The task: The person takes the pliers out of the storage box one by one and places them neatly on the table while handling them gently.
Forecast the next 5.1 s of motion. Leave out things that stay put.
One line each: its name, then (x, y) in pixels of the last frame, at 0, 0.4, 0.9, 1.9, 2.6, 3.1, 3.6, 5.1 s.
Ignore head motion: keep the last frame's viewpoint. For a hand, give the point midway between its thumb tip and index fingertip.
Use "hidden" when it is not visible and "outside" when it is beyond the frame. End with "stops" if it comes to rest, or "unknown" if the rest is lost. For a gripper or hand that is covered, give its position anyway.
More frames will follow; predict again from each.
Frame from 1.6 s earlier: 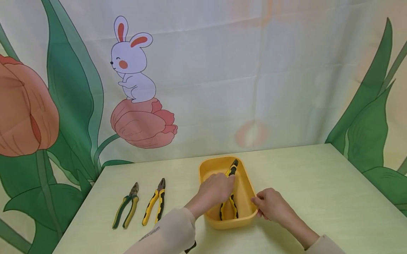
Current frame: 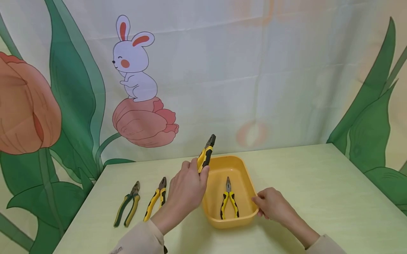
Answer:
yellow and black combination pliers: (204, 158) (194, 153) (180, 151) (169, 161) (171, 169) (173, 176) (176, 182) (176, 188)
left hand: (198, 159) (189, 158) (177, 155) (167, 162) (169, 170) (171, 178) (173, 183) (175, 189)

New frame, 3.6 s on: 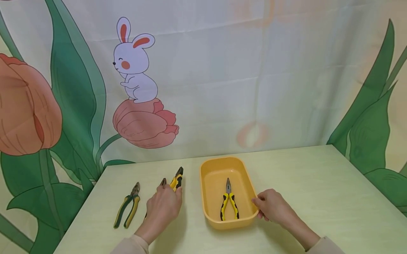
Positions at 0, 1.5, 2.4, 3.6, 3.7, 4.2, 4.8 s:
yellow and black combination pliers: (176, 183) (176, 189) (177, 190) (178, 191) stops
left hand: (173, 184) (175, 190) (176, 191) (176, 194) (176, 193) (177, 195) (177, 197)

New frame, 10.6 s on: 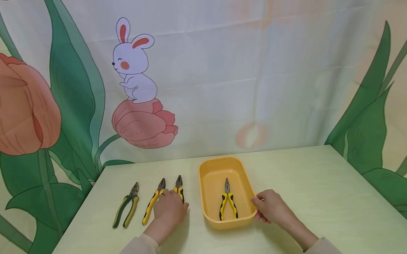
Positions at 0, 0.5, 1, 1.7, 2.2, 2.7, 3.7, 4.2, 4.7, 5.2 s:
left hand: (179, 194) (185, 185) (195, 180) (210, 178) (217, 190) (221, 191) (225, 199) stops

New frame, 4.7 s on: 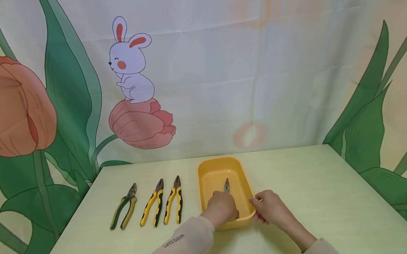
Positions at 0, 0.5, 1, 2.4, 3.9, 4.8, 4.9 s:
left hand: (223, 202) (224, 202) (225, 202) (224, 195) (221, 189) (221, 186) (220, 185)
right hand: (241, 196) (241, 197) (241, 197) (242, 198) (240, 187) stops

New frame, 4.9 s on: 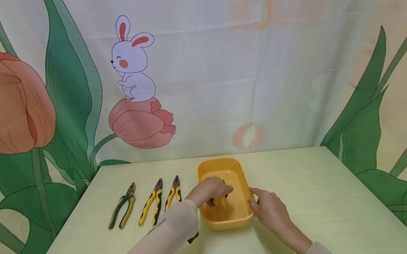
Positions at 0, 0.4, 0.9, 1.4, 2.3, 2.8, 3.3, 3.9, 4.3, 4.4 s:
yellow and black needle-nose pliers: (220, 195) (219, 194) (218, 193) (216, 190) (208, 177) (197, 174) (187, 170) (179, 166) (175, 164) (173, 164)
left hand: (220, 185) (219, 184) (218, 182) (216, 178) (209, 169) (200, 166) (192, 162) (185, 158) (180, 156) (179, 156)

